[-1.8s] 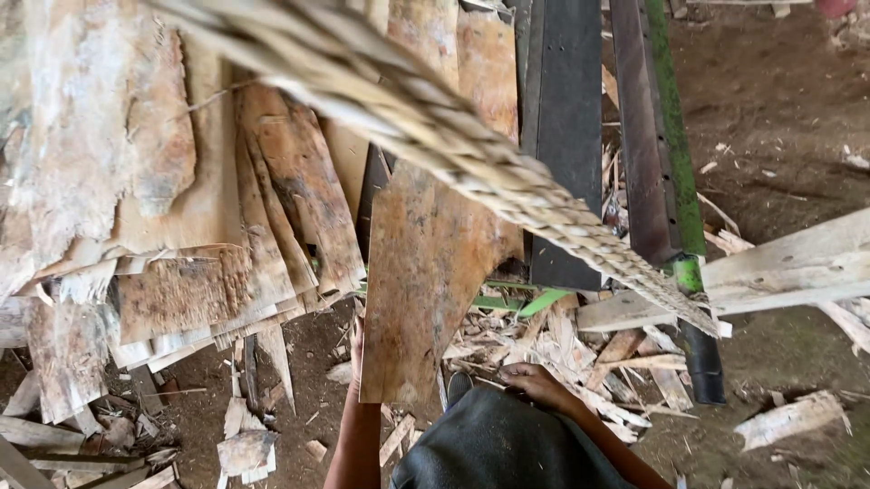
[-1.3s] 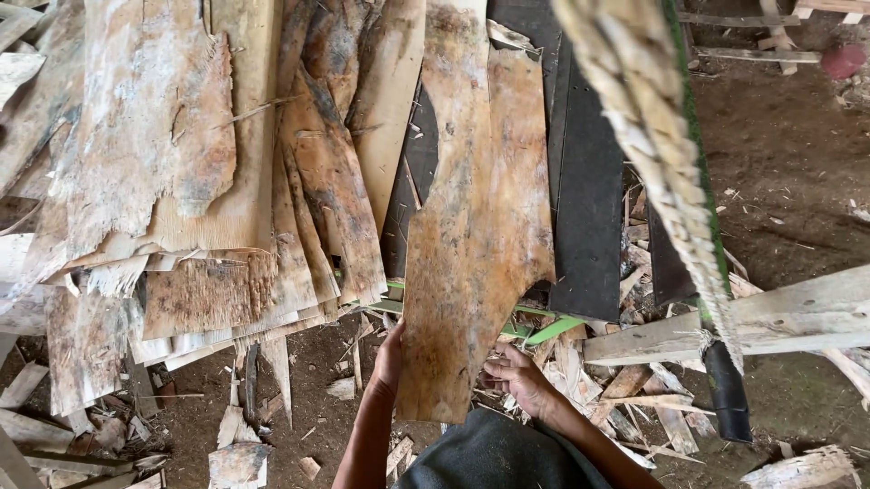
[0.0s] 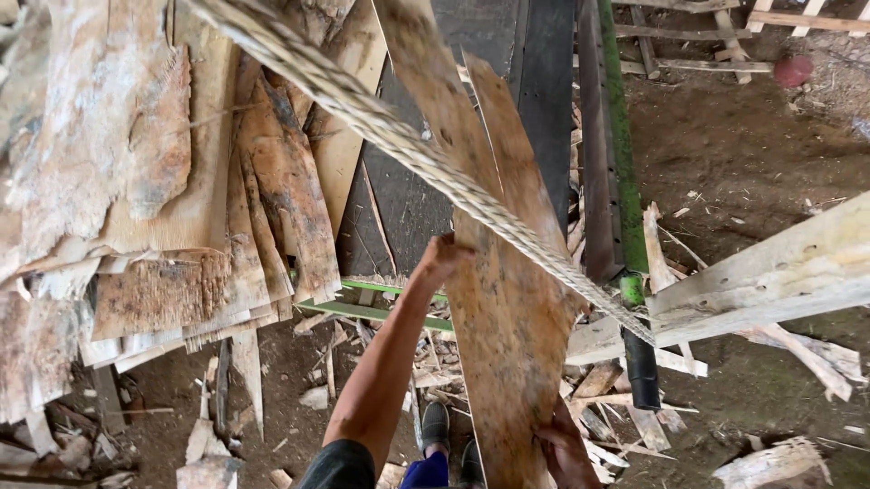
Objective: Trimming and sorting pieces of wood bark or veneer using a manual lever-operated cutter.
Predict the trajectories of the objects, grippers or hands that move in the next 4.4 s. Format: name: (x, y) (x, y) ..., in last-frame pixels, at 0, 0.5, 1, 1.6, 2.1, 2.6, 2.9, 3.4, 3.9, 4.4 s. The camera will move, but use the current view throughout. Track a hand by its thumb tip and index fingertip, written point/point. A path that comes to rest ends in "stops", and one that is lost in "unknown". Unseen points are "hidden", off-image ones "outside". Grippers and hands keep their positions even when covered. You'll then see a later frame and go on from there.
long tapered veneer sheet with a split end: (496, 244) (382, 228) (351, 275) (379, 238) (388, 248) (378, 199) (362, 270) (396, 273) (432, 223) (425, 238)
small pale veneer offcut: hidden (552, 144) (552, 144) (552, 144) (550, 154) (496, 323) hidden hidden hidden hidden
left hand: (477, 256)/(478, 247) (339, 234)/(326, 211) (390, 313)/(392, 285) (391, 334)/(419, 303) (438, 333)/(428, 298) (429, 301)/(434, 265) (435, 275)/(432, 243) (335, 373)/(332, 373) (366, 269)/(368, 269) (390, 291)/(386, 292)
right hand: (535, 430)/(543, 387) (457, 403)/(449, 379) (498, 309)/(500, 288) (525, 209)/(516, 170) (517, 221)/(517, 229) (468, 370)/(473, 346) (406, 346)/(430, 337) (440, 340)/(437, 338) (502, 252)/(500, 251) (453, 368)/(452, 348)

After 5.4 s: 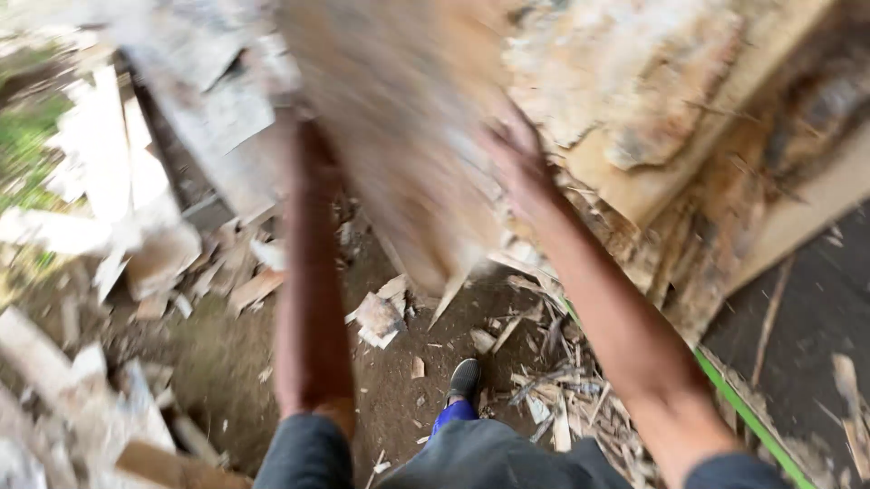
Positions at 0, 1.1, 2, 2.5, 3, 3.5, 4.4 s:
ragged veneer sheet with an oval knot hole: (639, 61) (639, 61) (682, 28) outside (693, 60) (659, 66) (701, 78)
long thin veneer strip: (477, 95) (477, 95) (477, 95) (481, 90) (466, 114) (451, 138) (436, 137)
left hand: (329, 134)/(336, 135) (571, 235)/(573, 222) (566, 153)/(535, 121) (562, 126)/(542, 135) (551, 163)/(550, 144) (533, 151)/(540, 148) (515, 148)/(509, 155)
right hand: (480, 126)/(504, 87) (636, 270)/(627, 258) (671, 174)/(691, 192) (715, 123)/(717, 127) (745, 156)/(743, 159) (792, 170)/(768, 177) (627, 165)/(621, 170)

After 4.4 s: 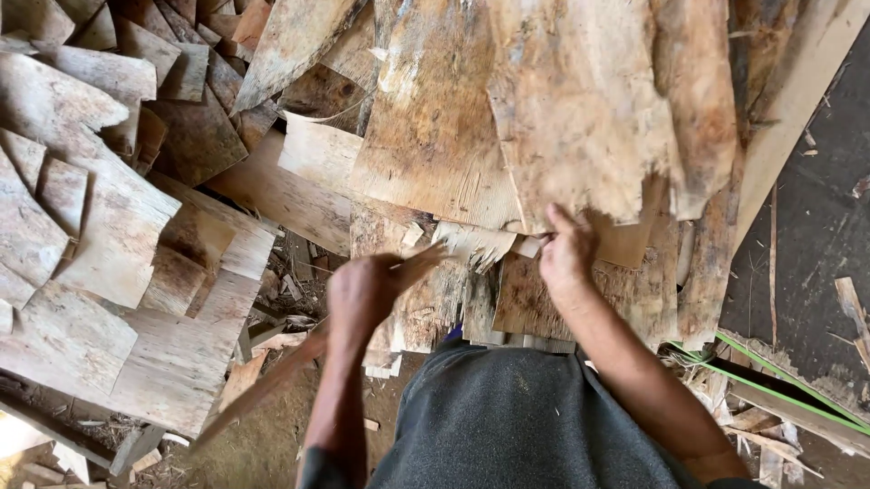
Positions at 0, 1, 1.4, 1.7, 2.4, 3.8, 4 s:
ragged veneer sheet with an oval knot hole: (591, 88) (576, 101) (654, 120) (823, 216) outside outside outside
left hand: (403, 260)/(400, 263) (454, 244)/(458, 247) (489, 264)/(491, 251) (574, 305)/(549, 310) (705, 328)/(700, 324) (811, 427)/(781, 409) (815, 422)/(804, 401)
right hand: (542, 208)/(537, 213) (659, 267)/(680, 252) (684, 263)/(715, 248) (788, 322)/(807, 297) (824, 442)/(820, 436) outside outside

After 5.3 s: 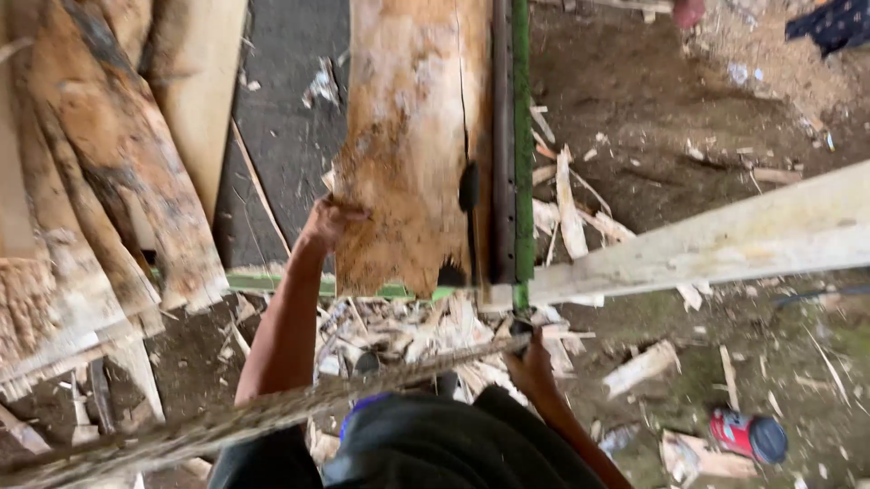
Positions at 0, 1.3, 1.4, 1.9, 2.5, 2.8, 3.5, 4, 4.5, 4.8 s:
ragged veneer sheet with an oval knot hole: (415, 122) (424, 122) (424, 114) (403, 132) (401, 155) (374, 161) (391, 181) (405, 177) (418, 202) (415, 206)
green cutter lever with blade and black handle: (517, 183) (528, 184) (533, 172) (581, 151) (531, 189) (534, 206) (579, 237) stops
left hand: (351, 215)/(363, 212) (359, 198)/(359, 192) (362, 197)/(362, 192) (342, 251)/(350, 253) (332, 303)/(334, 305) (308, 283)/(314, 279) (315, 319)/(322, 313) (334, 318)/(336, 316) (344, 316)/(346, 313) (353, 329)/(347, 317)
right hand: (505, 352)/(524, 326) (505, 351)/(524, 331) (501, 349)/(520, 323) (552, 346)/(560, 315) (542, 352)/(549, 324) (537, 355)/(542, 330) (494, 372)/(484, 377) (490, 369)/(483, 355) (494, 368)/(500, 348) (499, 367)/(505, 342)

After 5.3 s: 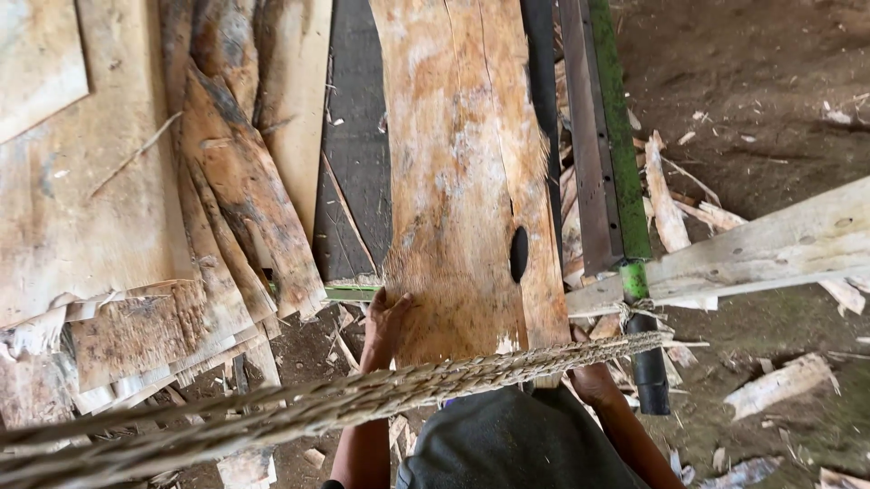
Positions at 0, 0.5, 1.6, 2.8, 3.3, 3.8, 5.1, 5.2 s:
ragged veneer sheet with an oval knot hole: (469, 170) (457, 165) (457, 154) (450, 157) (444, 153) (449, 158) (484, 147) (483, 149)
green cutter lever with blade and black handle: (616, 177) (616, 177) (616, 177) (616, 177) (616, 177) (616, 177) (561, 165) (551, 175)
left hand: (406, 295)/(391, 286) (402, 296)/(391, 291) (396, 317)/(410, 304) (402, 331)/(399, 324) (440, 346)/(428, 338) (476, 319)/(477, 311) (493, 306)/(498, 291) (488, 297)/(496, 286)
right hand: (564, 343)/(561, 324) (524, 325)/(522, 311) (526, 335)/(531, 320) (540, 318)/(539, 313) (541, 325)/(532, 318) (551, 327)/(554, 331) (590, 343)/(590, 321) (571, 348)/(578, 333)

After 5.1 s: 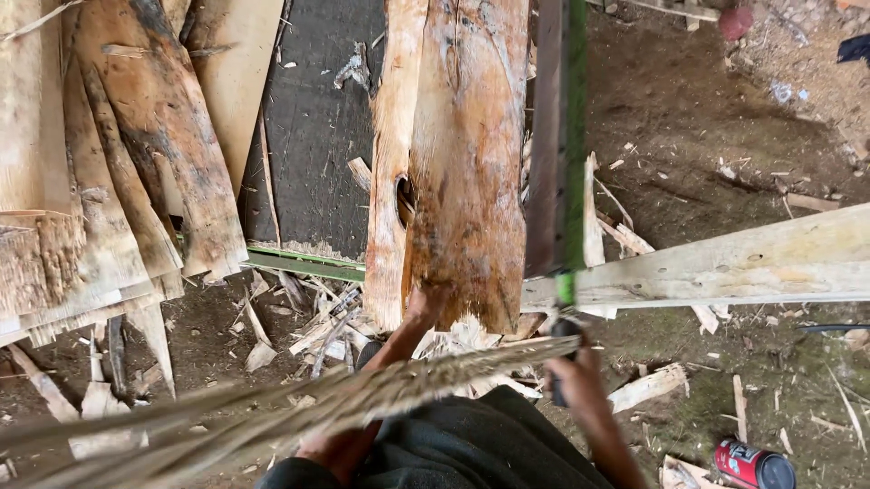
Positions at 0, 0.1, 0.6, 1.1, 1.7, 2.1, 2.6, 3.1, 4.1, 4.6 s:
ragged veneer sheet with an oval knot hole: (453, 136) (450, 138) (454, 111) (457, 111) (428, 129) (417, 126) (402, 129) (408, 112) (404, 105) (403, 138)
green cutter lever with blade and black handle: (561, 177) (544, 183) (557, 175) (575, 171) (546, 181) (547, 159) (547, 159) (547, 159) (547, 159) (559, 153)
left hand: (443, 303)/(450, 288) (438, 292)/(448, 282) (455, 238)/(441, 227) (441, 227)/(452, 227) (436, 264)/(438, 247) (372, 304)/(371, 305) (308, 287)/(312, 290) (296, 249)/(316, 248) (339, 251)/(342, 218) (334, 272)/(334, 232)
right hand: (546, 354)/(547, 331) (524, 355)/(531, 340) (543, 341)/(555, 328) (558, 337)/(572, 320) (551, 355)/(559, 325) (495, 322)/(488, 315) (473, 276)/(468, 265) (421, 262)/(442, 222) (527, 347)/(524, 325) (548, 352)/(556, 311)

